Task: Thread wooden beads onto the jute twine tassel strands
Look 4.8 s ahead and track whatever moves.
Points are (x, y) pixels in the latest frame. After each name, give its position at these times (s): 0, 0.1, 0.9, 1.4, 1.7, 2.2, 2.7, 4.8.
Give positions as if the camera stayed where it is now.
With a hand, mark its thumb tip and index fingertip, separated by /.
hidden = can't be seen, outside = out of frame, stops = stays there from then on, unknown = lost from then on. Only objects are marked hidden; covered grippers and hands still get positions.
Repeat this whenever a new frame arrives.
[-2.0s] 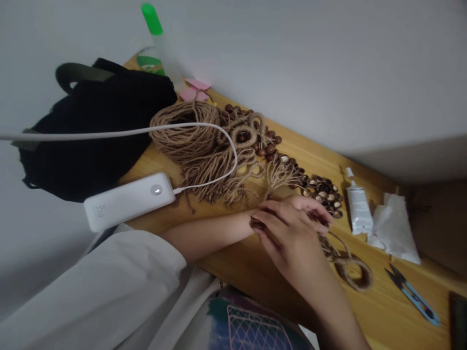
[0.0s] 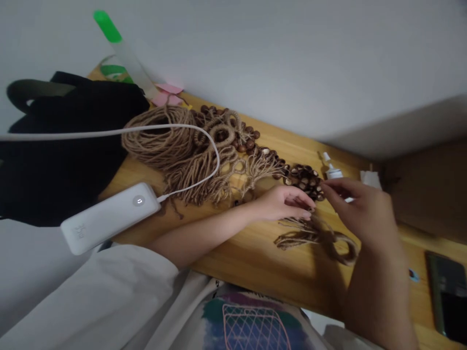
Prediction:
jute tassel with thick wrapped ring: (209, 158) (209, 158) (209, 158) (209, 158) (223, 152) (305, 115) (289, 165) (206, 159)
jute tassel with slim loop: (320, 236) (319, 236) (327, 240) (307, 237) (312, 239) (321, 244) (323, 249) hidden
left hand: (313, 219)/(315, 209) (312, 218)/(314, 208) (318, 223)/(311, 208) (314, 220)/(315, 194) unknown
right hand: (323, 188)/(319, 187) (337, 199)/(335, 195) (355, 215)/(346, 208) (233, 137)/(238, 148) unknown

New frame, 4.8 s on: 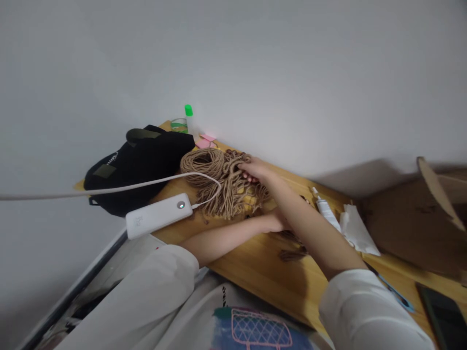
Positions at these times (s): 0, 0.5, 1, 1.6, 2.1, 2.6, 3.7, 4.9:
jute tassel with slim loop: hidden (290, 255) (324, 250) (319, 256) (324, 258) hidden (309, 247) (313, 250)
right hand: (239, 167)/(242, 169) (229, 192)/(235, 201) (219, 203)/(224, 212) (232, 221)/(233, 206) (248, 243)/(247, 223) (258, 177)/(251, 174) (246, 162)/(243, 160) (315, 239)/(307, 232)

